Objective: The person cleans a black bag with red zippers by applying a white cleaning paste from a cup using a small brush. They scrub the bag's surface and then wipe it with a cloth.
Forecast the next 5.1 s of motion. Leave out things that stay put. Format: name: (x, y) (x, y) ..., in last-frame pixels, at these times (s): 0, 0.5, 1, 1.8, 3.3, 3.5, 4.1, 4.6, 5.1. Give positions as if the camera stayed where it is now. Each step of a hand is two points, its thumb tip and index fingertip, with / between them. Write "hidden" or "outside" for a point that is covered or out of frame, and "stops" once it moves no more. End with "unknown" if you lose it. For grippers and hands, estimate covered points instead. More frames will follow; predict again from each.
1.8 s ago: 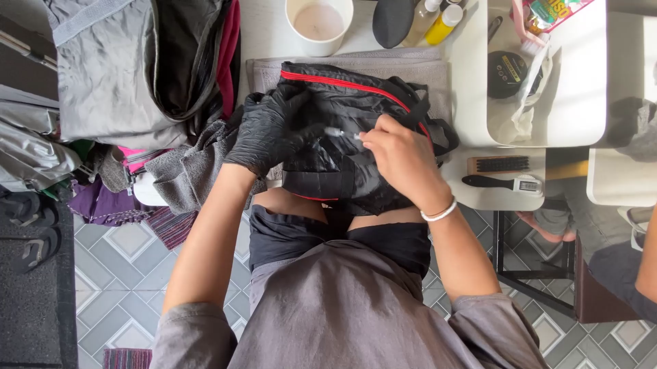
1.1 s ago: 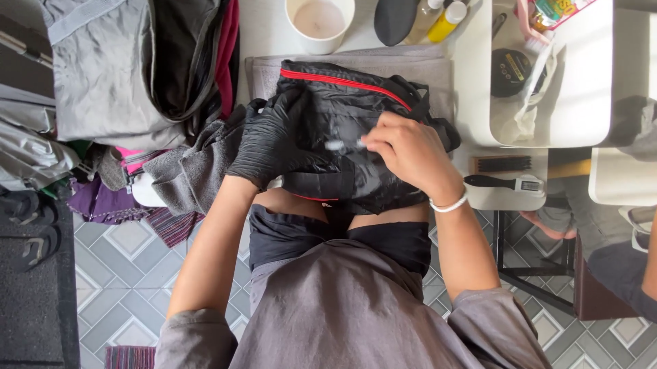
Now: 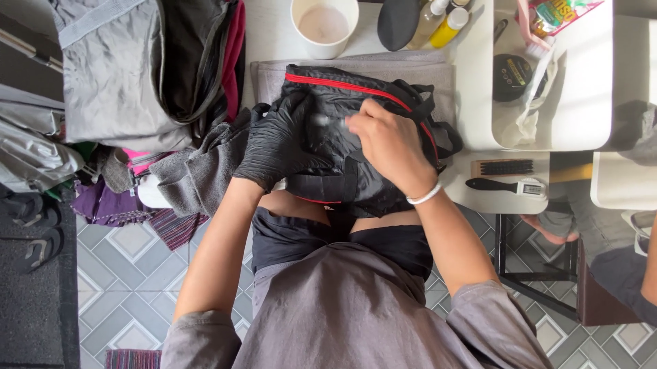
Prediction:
small white toothbrush: (345, 122) (357, 128) (367, 147) (363, 157) (324, 153) (332, 143) (360, 153) (347, 26) (330, 24)
left hand: (325, 163)/(316, 96) (319, 162)/(312, 97) (318, 163)/(314, 99) (308, 127)/(313, 106) (304, 113)/(310, 102) (304, 112)/(311, 102) (314, 133)/(320, 97) (339, 142)/(351, 118) (353, 150)/(348, 115)
right hand: (352, 127)/(352, 135) (366, 131)/(363, 135) (375, 150)/(374, 158) (374, 155)/(374, 163) (329, 153)/(326, 161) (344, 142)/(335, 149) (372, 153)/(367, 158) (362, 30)/(362, 41) (349, 14)/(364, 16)

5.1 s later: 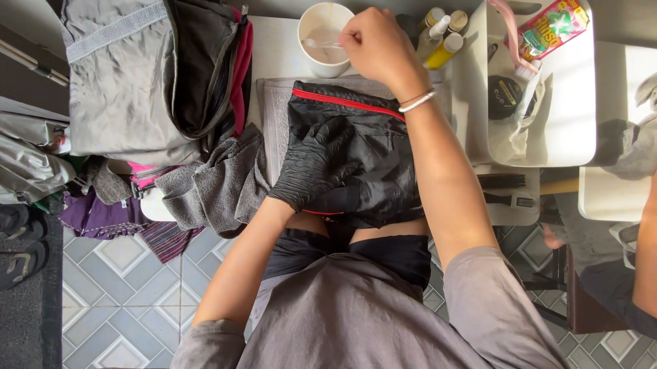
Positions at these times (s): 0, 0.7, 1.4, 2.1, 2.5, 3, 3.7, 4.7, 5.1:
small white toothbrush: (336, 45) (370, 154) (361, 166) (381, 168) (377, 165) (377, 146) (363, 147) (341, 143) (363, 144)
left hand: (355, 164)/(350, 130) (345, 173)/(337, 121) (347, 183)/(338, 121) (349, 182)/(340, 118) (345, 181)/(339, 119) (344, 182)/(338, 116) (315, 132)/(319, 115) (317, 115)/(318, 109) (311, 123)/(319, 110)
right hand: (354, 36)/(369, 39) (381, 164)/(374, 158) (374, 174)/(364, 171) (390, 181)/(377, 174) (391, 172)/(379, 167) (388, 159)/(381, 150) (372, 158)/(363, 151) (353, 151)/(342, 145) (374, 156)/(365, 148)

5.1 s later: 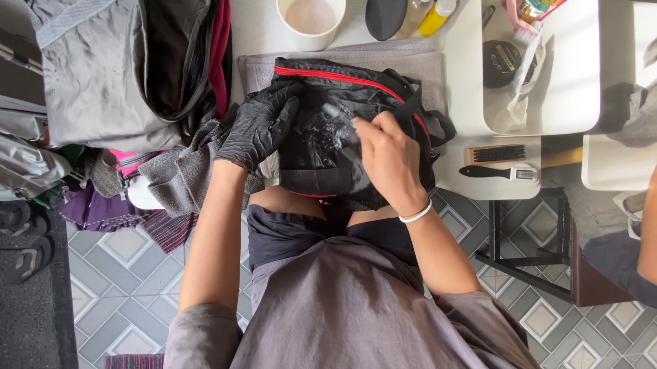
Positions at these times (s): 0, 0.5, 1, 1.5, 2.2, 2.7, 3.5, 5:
small white toothbrush: (351, 121) (331, 112) (321, 104) (312, 104) (320, 93) (333, 102) (346, 122) (305, 88)
left hand: (295, 100)/(303, 86) (279, 105)/(285, 78) (273, 104)/(279, 76) (273, 106)/(280, 74) (276, 110)/(281, 75) (275, 111)/(282, 76) (274, 109)/(281, 77) (281, 108)/(285, 69)
right hand: (363, 133)/(353, 125) (345, 122)/(332, 114) (336, 109)/(323, 109) (326, 107)/(314, 107) (334, 95)/(321, 100) (346, 104)/(337, 109) (358, 124)/(349, 125) (317, 91)/(309, 95)

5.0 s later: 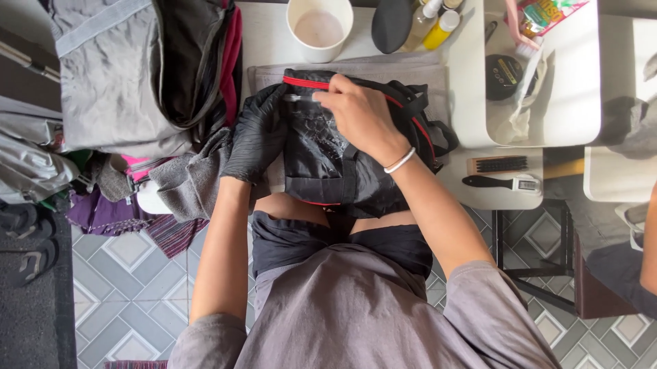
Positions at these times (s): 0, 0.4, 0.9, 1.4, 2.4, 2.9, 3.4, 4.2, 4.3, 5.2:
small white toothbrush: (313, 98) (311, 113) (311, 102) (335, 84) (348, 22) (330, 25) (341, 33) (317, 112) (315, 97) (313, 104)
left hand: (289, 116)/(293, 80) (285, 119)/(288, 83) (287, 118)/(288, 80) (295, 113)/(289, 81) (289, 85)/(297, 81) (288, 87)/(295, 83) (283, 87)/(274, 109) (280, 88)/(289, 93) (281, 86)/(291, 91) (279, 84)/(291, 87)
right hand: (324, 101)/(316, 105) (321, 113)/(313, 117) (324, 105)/(313, 111) (350, 86)/(338, 87) (365, 29)/(355, 25) (349, 18)/(358, 31) (359, 37)/(345, 42) (336, 111)/(316, 111) (337, 104)/(317, 98) (333, 104)/(310, 106)

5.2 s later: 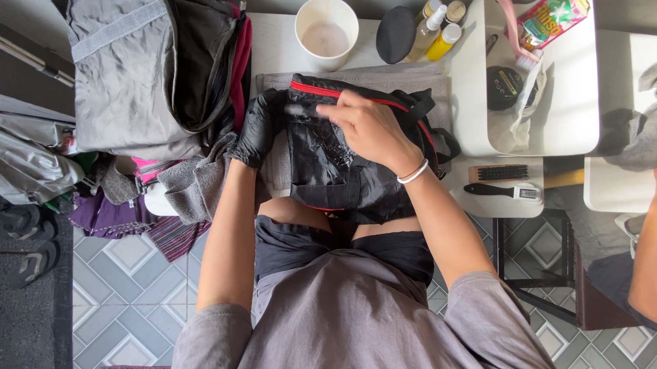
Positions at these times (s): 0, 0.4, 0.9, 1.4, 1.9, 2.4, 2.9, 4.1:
small white toothbrush: (318, 112) (321, 113) (334, 112) (336, 121) (341, 110) (343, 115) (347, 118) (320, 106)
left hand: (285, 92)/(296, 95) (280, 96)/(290, 98) (285, 86)/(305, 88) (310, 86)/(311, 98) (301, 86)/(305, 96) (301, 87)/(307, 97) (302, 85)/(306, 96) (290, 73)/(307, 77)
right hand: (338, 111)/(315, 113) (340, 115)/(319, 115) (354, 117)/(332, 113) (353, 123)/(333, 121) (361, 115)/(341, 111) (363, 119)/(341, 118) (365, 121)/(343, 119) (338, 114)/(321, 109)

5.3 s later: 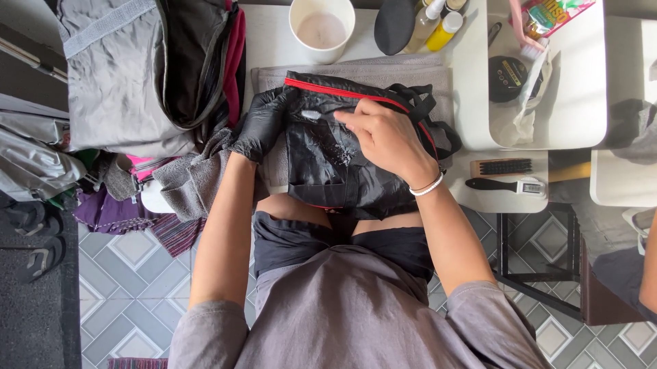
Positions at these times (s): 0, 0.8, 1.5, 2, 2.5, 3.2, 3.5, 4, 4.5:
small white toothbrush: (335, 118) (347, 117) (347, 126) (355, 114) (356, 119) (361, 124) (365, 112) (352, 104) (339, 113)
left hand: (303, 87)/(305, 89) (314, 77)/(323, 91) (310, 85)/(317, 89) (310, 85)/(316, 90) (309, 84)/(316, 89) (310, 85)/(316, 88) (309, 85)/(316, 88) (305, 90)/(312, 95) (294, 76)/(321, 95)
right hand: (351, 121)/(334, 117) (367, 122)/(346, 117) (366, 128)/(347, 126) (375, 119)/(354, 117) (375, 122)/(354, 119) (377, 127)/(361, 126) (380, 118)/(366, 113) (371, 112)/(353, 107) (358, 118)/(339, 114)

